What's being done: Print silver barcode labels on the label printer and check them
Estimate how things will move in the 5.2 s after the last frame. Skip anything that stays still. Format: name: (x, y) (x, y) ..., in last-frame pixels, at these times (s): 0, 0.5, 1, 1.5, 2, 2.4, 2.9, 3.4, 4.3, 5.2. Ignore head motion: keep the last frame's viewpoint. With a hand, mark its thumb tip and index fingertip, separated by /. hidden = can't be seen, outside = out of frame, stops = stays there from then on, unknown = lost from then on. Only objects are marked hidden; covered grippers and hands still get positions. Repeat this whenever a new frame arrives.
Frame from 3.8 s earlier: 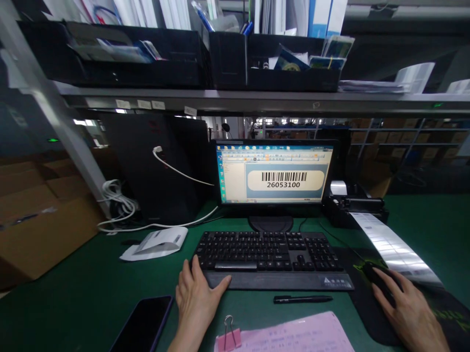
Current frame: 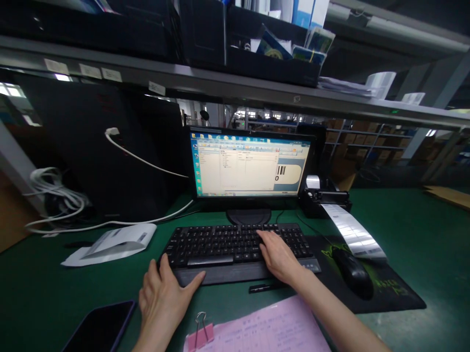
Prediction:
right hand: (264, 247)/(257, 234) (256, 245)/(252, 232) (255, 241)/(252, 230) (257, 242)/(253, 230) (294, 236)/(287, 226) (307, 237)/(302, 236) (306, 240)/(301, 240) (302, 245)/(296, 246) (338, 269)/(340, 254) (343, 271)/(344, 255)

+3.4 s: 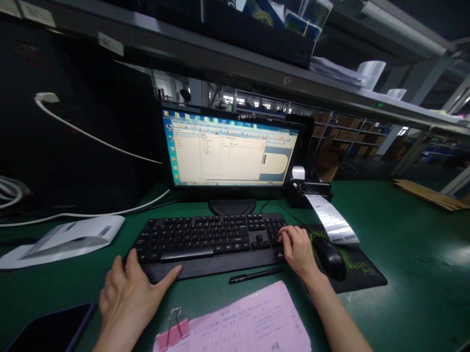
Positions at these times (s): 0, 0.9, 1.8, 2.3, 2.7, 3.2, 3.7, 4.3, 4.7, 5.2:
right hand: (284, 235)/(278, 236) (316, 256)/(319, 242) (320, 257)/(322, 243) (322, 257)/(323, 243) (321, 258)/(324, 243) (315, 259)/(319, 241) stops

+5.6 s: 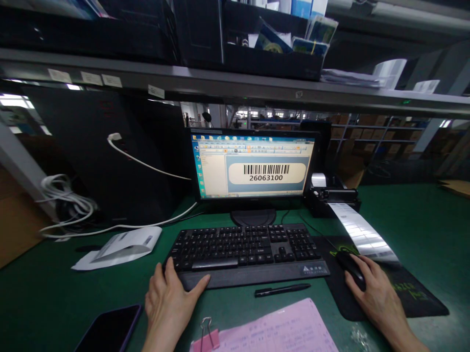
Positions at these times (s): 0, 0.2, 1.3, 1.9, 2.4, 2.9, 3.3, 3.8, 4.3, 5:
black computer mouse: (354, 272) (355, 272) hidden (353, 268) (353, 269) (358, 273) (360, 272) (359, 271) (363, 276) (363, 276)

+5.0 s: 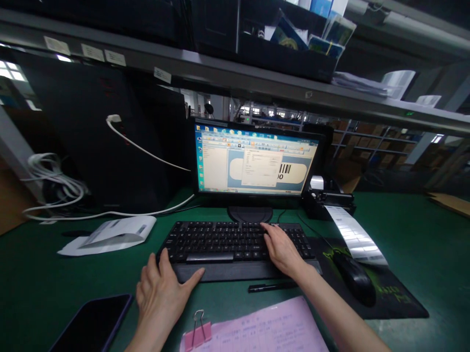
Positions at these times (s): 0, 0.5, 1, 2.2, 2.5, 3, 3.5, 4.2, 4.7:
black computer mouse: (355, 278) (355, 278) (355, 278) (349, 270) (351, 272) (357, 278) (357, 278) (357, 278) (350, 273)
right hand: (269, 237)/(262, 225) (297, 241)/(291, 238) (301, 233)/(297, 231) (340, 270)/(344, 257) (341, 270)/(343, 257) (314, 257)/(308, 246) (266, 237)/(259, 225) (297, 241)/(292, 240) (341, 271)/(344, 257)

